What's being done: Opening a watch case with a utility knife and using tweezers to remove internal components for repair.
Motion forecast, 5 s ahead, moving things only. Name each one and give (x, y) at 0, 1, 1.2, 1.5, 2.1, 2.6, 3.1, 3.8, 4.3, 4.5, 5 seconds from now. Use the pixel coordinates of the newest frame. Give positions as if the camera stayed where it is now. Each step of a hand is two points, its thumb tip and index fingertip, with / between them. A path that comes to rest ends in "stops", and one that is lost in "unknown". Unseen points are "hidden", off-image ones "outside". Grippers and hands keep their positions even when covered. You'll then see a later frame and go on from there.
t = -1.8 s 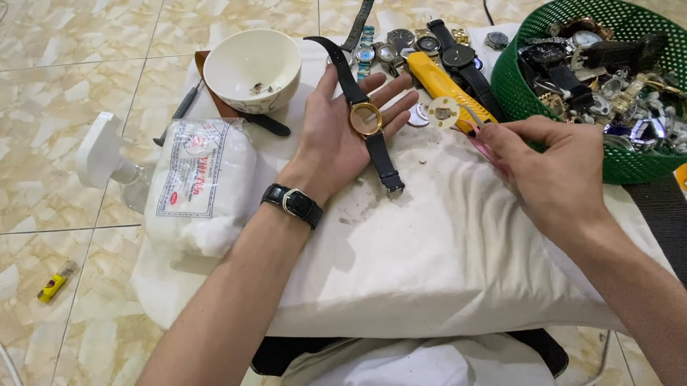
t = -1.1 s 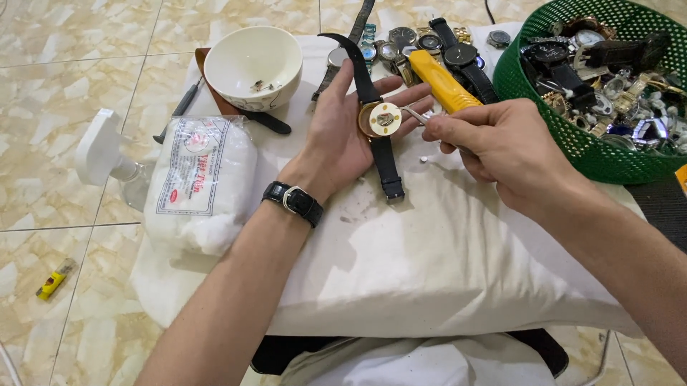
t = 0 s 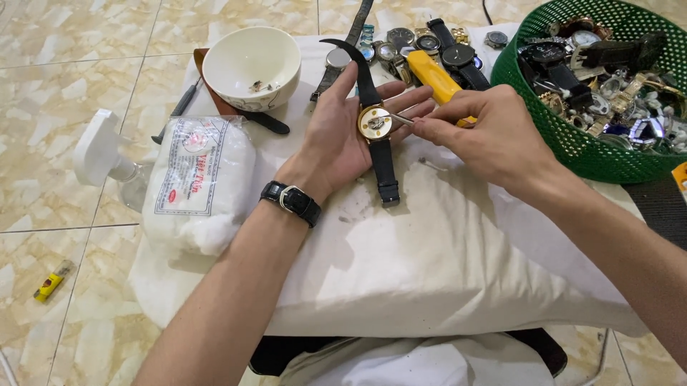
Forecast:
metal tweezers: (409, 122) (409, 134) (411, 134) (408, 135) (406, 142) (413, 127) (411, 126) (415, 124) (415, 131) (413, 135) (409, 138)
left hand: (356, 63)/(405, 86) (349, 57)/(398, 81) (349, 57)/(398, 81) (349, 57)/(397, 81) (359, 66)/(393, 81) (350, 58)/(394, 83) (350, 61)/(389, 84) (344, 55)/(396, 78) (348, 56)/(390, 82) stops
right hand: (413, 126)/(410, 120) (413, 136)/(412, 143) (416, 135)/(414, 143) (412, 137)/(411, 146) (410, 142)/(413, 157) (412, 131)/(415, 126) (412, 131)/(412, 127) (418, 130)/(421, 128) (413, 134)/(418, 129) (411, 137)/(416, 131) (408, 139)/(409, 133)

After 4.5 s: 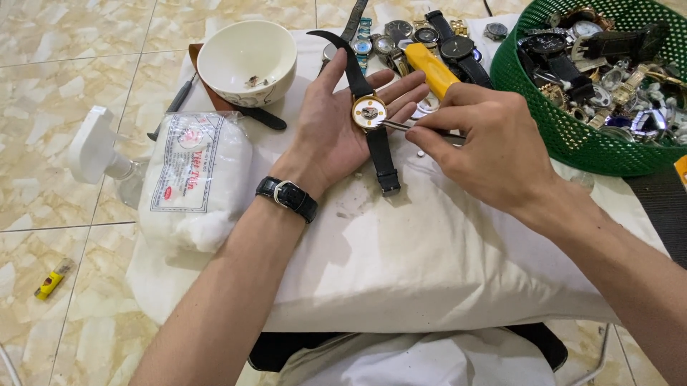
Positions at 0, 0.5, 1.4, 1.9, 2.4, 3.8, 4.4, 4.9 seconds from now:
metal tweezers: (411, 129) (407, 132) (408, 115) (409, 120) (409, 121) (409, 125) (412, 117) (410, 114)
right hand: (409, 131)/(414, 125) (406, 133)/(407, 127) (410, 110)/(409, 107) (410, 119)/(411, 115) (409, 118)/(409, 117) (401, 125)/(408, 126) (409, 116)/(416, 110) (405, 112)/(413, 111)

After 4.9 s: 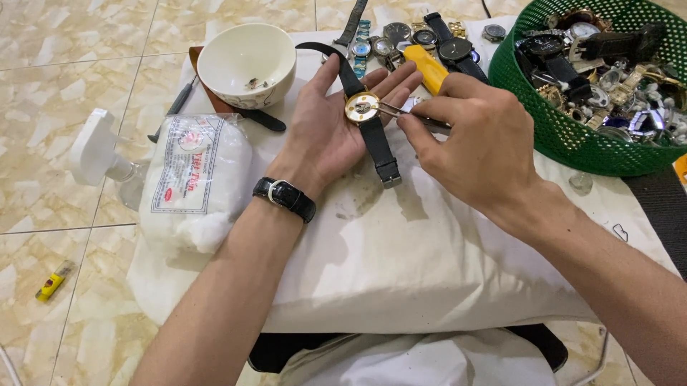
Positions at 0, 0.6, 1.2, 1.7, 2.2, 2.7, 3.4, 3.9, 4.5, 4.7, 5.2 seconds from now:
left hand: (339, 54)/(384, 71) (339, 53)/(386, 70) (338, 48)/(384, 73) (335, 48)/(382, 73) (334, 50)/(379, 71) (337, 50)/(383, 71) (326, 44)/(376, 66) (322, 41)/(377, 63) stops
right hand: (403, 114)/(411, 112) (402, 108)/(408, 106) (404, 111)/(410, 108) (402, 108)/(409, 105) (400, 109)/(408, 107) (399, 106)/(404, 101) (395, 117)/(404, 112) stops

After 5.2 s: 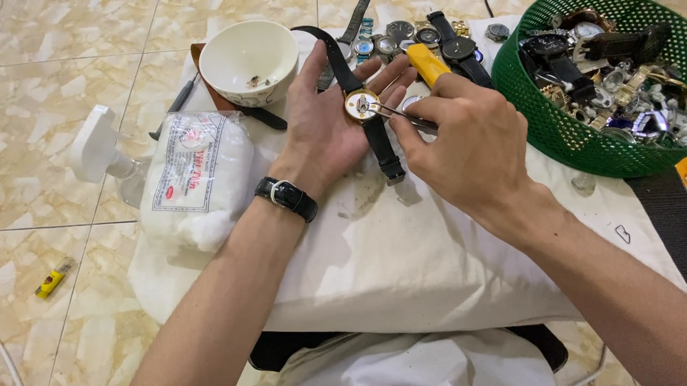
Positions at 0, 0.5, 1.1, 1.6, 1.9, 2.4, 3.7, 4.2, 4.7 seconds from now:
metal tweezers: (404, 117) (406, 115) (409, 97) (418, 100) (457, 92) (469, 115) (455, 119) (453, 112) (447, 114)
left hand: (323, 40)/(380, 62) (326, 40)/(381, 61) (339, 50)/(393, 68) (339, 46)/(385, 72) (341, 49)/(383, 72) (346, 74)/(379, 81) (345, 64)/(390, 63) (338, 61)/(371, 86) (340, 64)/(378, 81)
right hand: (395, 114)/(403, 113) (397, 113)/(411, 113) (409, 97)/(410, 99) (418, 102)/(420, 95) (466, 99)/(461, 103) (462, 119)/(480, 109) (458, 125)/(465, 116) (454, 116)/(461, 111) (450, 120)/(451, 112)

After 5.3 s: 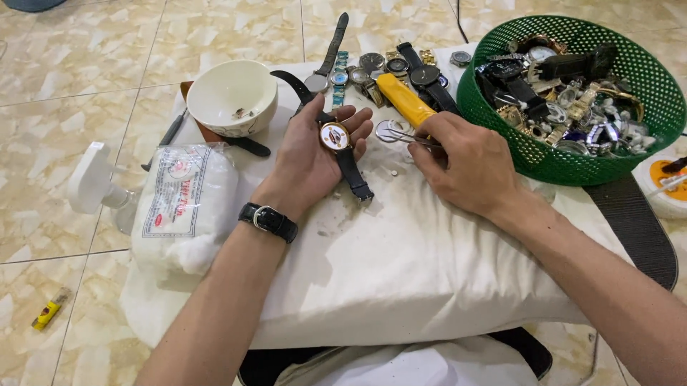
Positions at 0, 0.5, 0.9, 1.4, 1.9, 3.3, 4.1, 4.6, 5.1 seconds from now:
left hand: (322, 96)/(350, 109) (319, 96)/(350, 109) (319, 97)/(350, 110) (311, 99)/(350, 109) (305, 101)/(348, 108) (310, 97)/(349, 107) (313, 98)/(349, 108) stops

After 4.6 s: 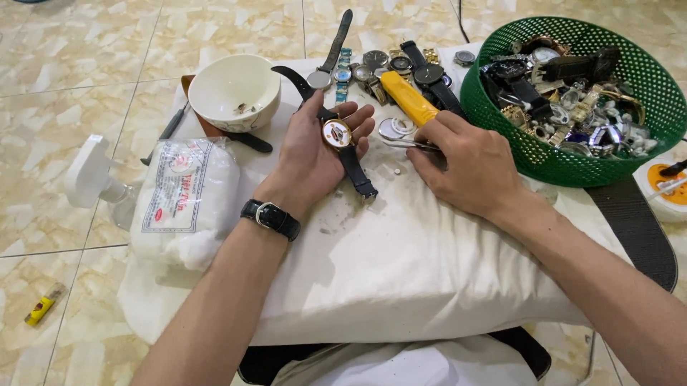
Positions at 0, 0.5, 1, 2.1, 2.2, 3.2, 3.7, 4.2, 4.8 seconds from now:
gold watch case with black strap: (337, 134) (338, 135) (337, 134) (337, 134) (337, 133) (336, 133) (338, 133) (347, 117) (342, 107)
round white watch movement: (337, 134) (338, 135) (337, 134) (337, 134) (337, 133) (336, 133) (338, 133) (347, 117) (342, 105)
metal tweezers: (413, 145) (413, 144) (412, 144) (410, 145) (412, 143) (411, 135) (412, 135) (416, 132) (436, 114)
left hand: (318, 92)/(352, 106) (320, 92)/(352, 106) (322, 92)/(352, 107) (326, 92)/(353, 107) (326, 92)/(353, 106) (325, 90)/(353, 106) (325, 89)/(353, 105) (330, 68)/(362, 91) (317, 86)/(354, 72)
right hand: (408, 150)/(419, 144) (408, 151)/(419, 144) (408, 152)/(416, 143) (407, 153)/(417, 144) (407, 151)/(418, 143) (416, 140)/(420, 141) (415, 140)/(420, 141) (417, 135)/(421, 136) (441, 117)/(439, 109)

